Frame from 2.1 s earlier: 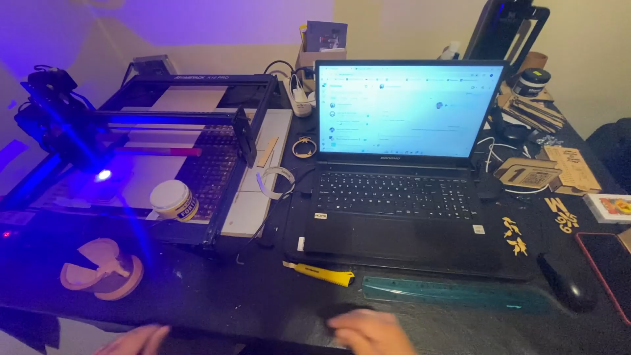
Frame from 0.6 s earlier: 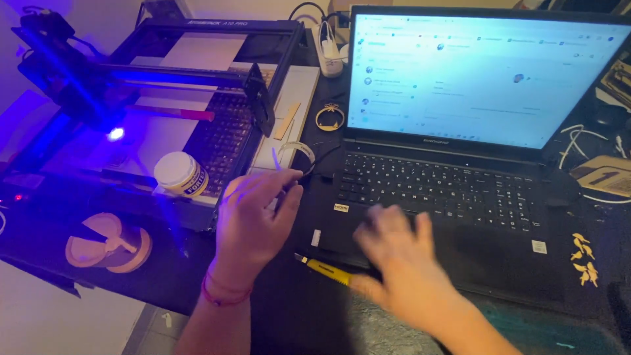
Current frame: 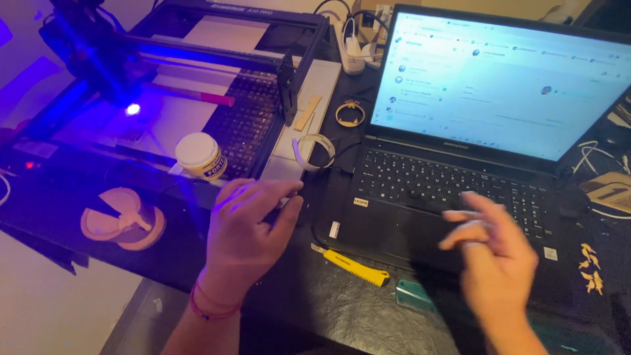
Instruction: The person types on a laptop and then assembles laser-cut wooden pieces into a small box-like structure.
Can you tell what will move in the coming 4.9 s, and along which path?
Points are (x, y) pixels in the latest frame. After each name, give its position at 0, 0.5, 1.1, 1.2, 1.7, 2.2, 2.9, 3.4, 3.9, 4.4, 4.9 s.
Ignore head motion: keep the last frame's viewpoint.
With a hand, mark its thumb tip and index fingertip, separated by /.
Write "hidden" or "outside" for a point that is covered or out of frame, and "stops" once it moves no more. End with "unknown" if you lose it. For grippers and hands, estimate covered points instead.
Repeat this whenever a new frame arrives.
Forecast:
left hand: (298, 200)/(302, 190) (367, 221)/(371, 209) (415, 194)/(412, 177) (413, 195)/(409, 178) (412, 194)/(409, 177) (416, 189)/(416, 175) (413, 194)/(412, 174) (412, 192)/(413, 176) (409, 194)/(413, 174) (410, 192)/(409, 177) (408, 195)/(408, 177)
right hand: (469, 236)/(469, 196) (485, 227)/(488, 184) (453, 214)/(456, 192) (455, 217)/(458, 194) (472, 213)/(471, 192) (452, 218)/(439, 200) (461, 213)/(448, 203) (460, 213)/(448, 202) (466, 209)/(462, 197) (457, 204)/(463, 187) (464, 202)/(469, 185)

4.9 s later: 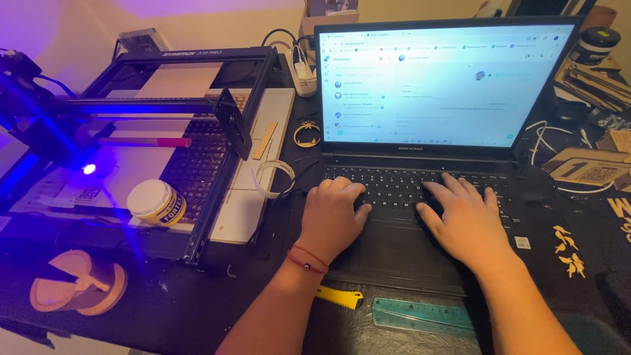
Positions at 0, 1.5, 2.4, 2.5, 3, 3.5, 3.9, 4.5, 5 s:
left hand: (364, 207)/(362, 189) (368, 202)/(364, 178) (369, 208)/(366, 186) (369, 208)/(365, 188) (370, 208)/(374, 205) (398, 206)/(395, 191) (379, 204)/(370, 177) (373, 207)/(368, 197) (372, 203)/(364, 180)
right hand: (421, 205)/(426, 186) (414, 212)/(412, 193) (437, 216)/(425, 213) (435, 216)/(423, 214) (430, 211)/(422, 188) (430, 209)/(422, 188) (436, 208)/(430, 188) (427, 214)/(419, 197) (428, 214)/(418, 193)

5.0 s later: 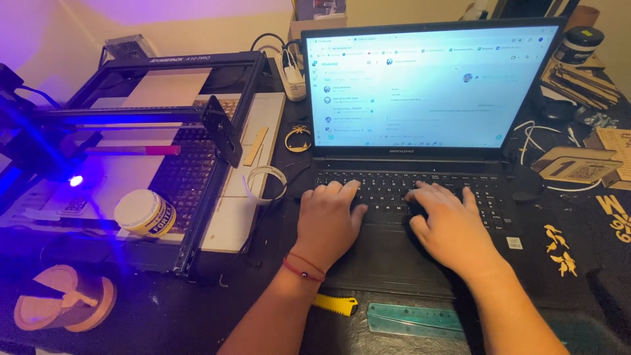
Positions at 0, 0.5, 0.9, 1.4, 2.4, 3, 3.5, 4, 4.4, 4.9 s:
left hand: (363, 208)/(355, 185) (364, 211)/(357, 196) (358, 211)/(354, 198) (361, 211)/(358, 189) stops
right hand: (419, 217)/(409, 196) (424, 214)/(414, 195) (424, 214)/(415, 194) (422, 215)/(413, 199) (416, 215)/(404, 197) (418, 216)/(405, 196) (423, 209)/(416, 189) stops

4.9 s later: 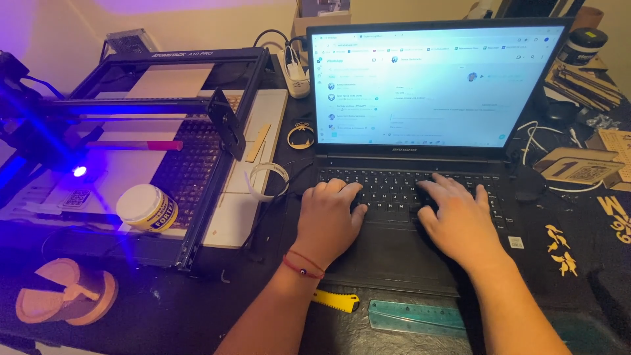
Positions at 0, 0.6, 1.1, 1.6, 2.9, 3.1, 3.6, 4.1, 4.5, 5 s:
right hand: (426, 208)/(421, 184) (404, 210)/(397, 193) (418, 213)/(404, 209) (422, 207)/(416, 190) (415, 209)/(416, 189) stops

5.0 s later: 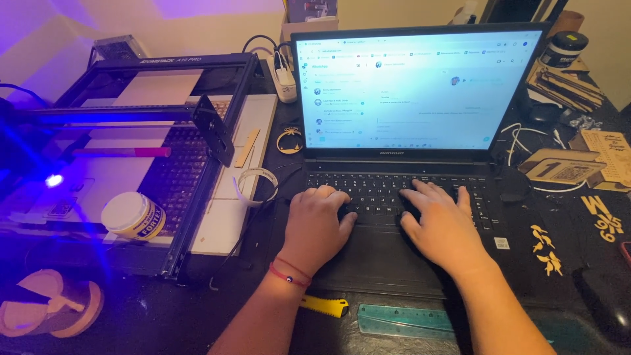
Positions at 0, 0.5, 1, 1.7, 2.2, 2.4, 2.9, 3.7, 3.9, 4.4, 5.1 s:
left hand: (351, 213)/(347, 200) (350, 214)/(347, 200) (349, 214)/(346, 200) (350, 213)/(348, 199) (351, 212)/(348, 192) (351, 208)/(344, 190) (353, 211)/(350, 189) (371, 211)/(361, 189) (371, 211)/(361, 193) (374, 208)/(354, 185) (357, 212)/(347, 191)
right hand: (404, 213)/(403, 194) (410, 209)/(412, 188) (407, 209)/(407, 186) (408, 210)/(410, 186) (412, 212)/(413, 195) (409, 210)/(411, 189) (409, 215)/(407, 198) (398, 217)/(396, 193) (399, 216)/(398, 193) (395, 221)/(390, 204) (405, 214)/(398, 195)

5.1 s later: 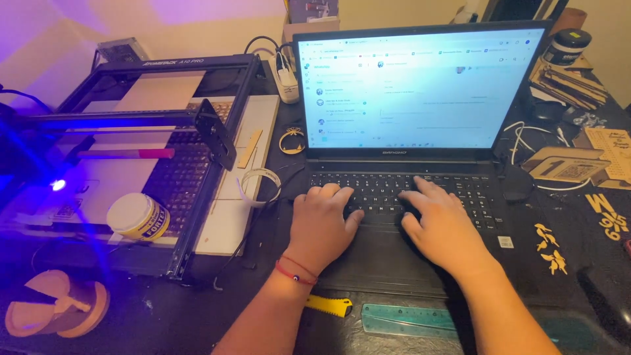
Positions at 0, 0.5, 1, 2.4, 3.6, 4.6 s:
right hand: (409, 214)/(401, 195) (402, 215)/(396, 197) (403, 225)/(387, 214) (415, 214)/(405, 192) (412, 218)/(399, 213) (402, 226)/(386, 209)

